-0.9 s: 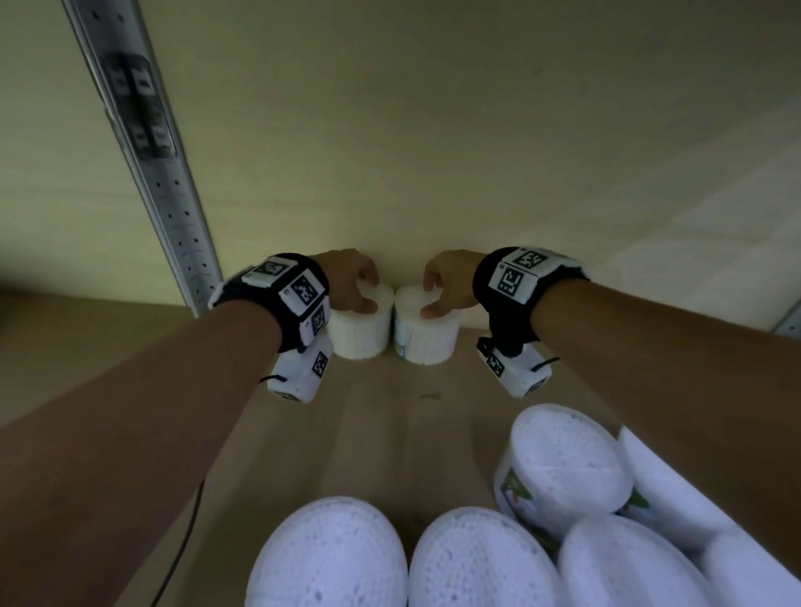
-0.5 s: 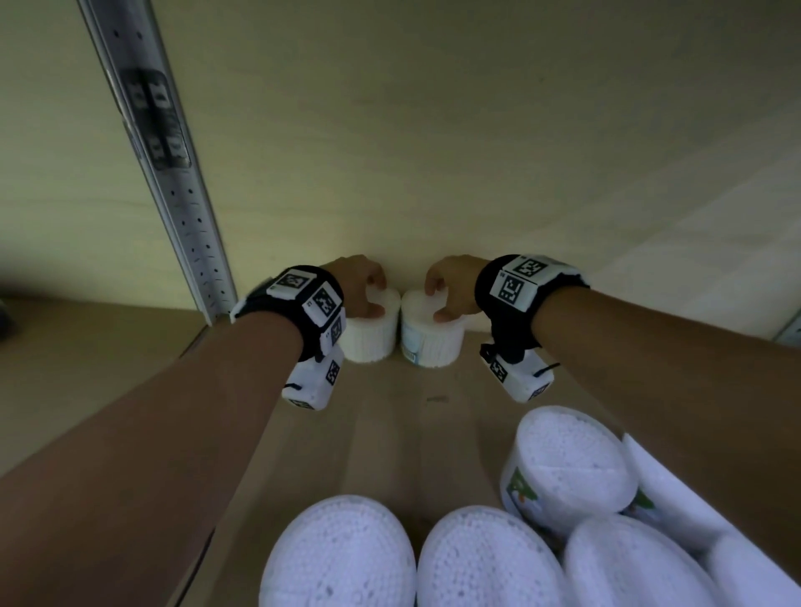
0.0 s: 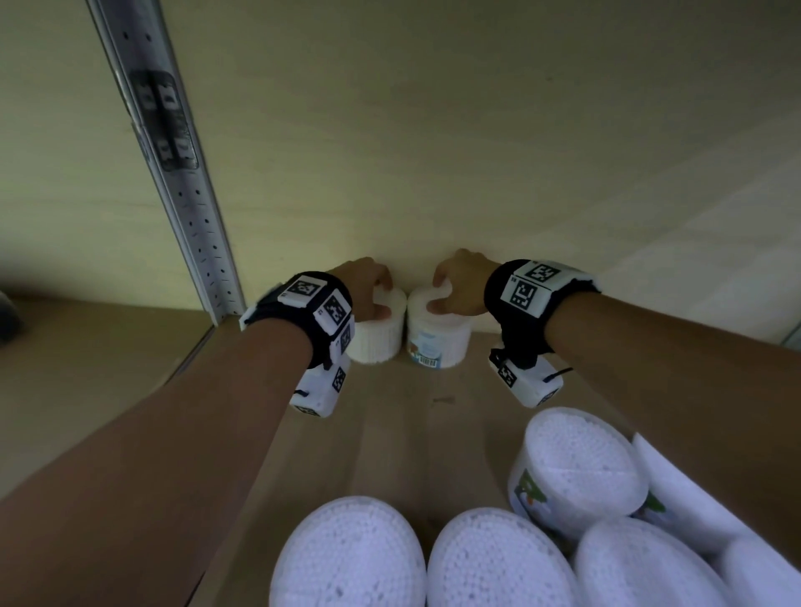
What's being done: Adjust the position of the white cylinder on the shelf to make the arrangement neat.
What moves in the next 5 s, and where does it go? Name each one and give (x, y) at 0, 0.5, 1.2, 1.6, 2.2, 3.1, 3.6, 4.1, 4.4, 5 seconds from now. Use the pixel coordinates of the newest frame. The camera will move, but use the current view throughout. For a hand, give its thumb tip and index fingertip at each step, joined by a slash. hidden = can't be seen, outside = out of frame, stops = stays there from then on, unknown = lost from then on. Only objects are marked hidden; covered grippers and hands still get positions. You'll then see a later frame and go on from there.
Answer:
right hand: (427, 305)/(438, 280) (443, 315)/(429, 288) (426, 318)/(439, 289) (449, 321)/(429, 292) stops

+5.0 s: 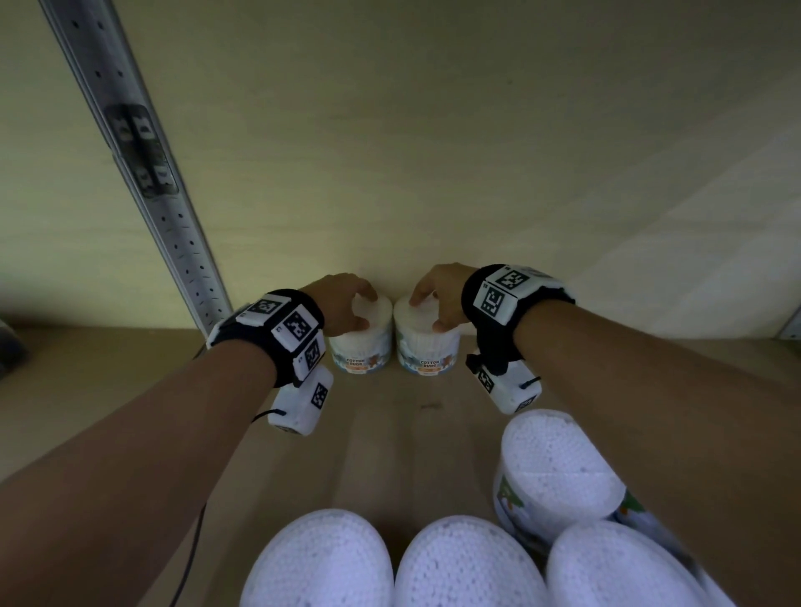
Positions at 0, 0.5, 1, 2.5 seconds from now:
white cylindrical cotton swab tub: (363, 338) (360, 347) (343, 427) outside
white cylindrical cotton swab tub: (427, 338) (426, 348) (430, 424) outside
left hand: (369, 320)/(373, 292) (365, 331)/(376, 302) (356, 414)/(368, 364) outside/(532, 511)
right hand: (432, 321)/(412, 295) (435, 323)/(422, 303) (442, 410)/(426, 366) outside/(728, 604)

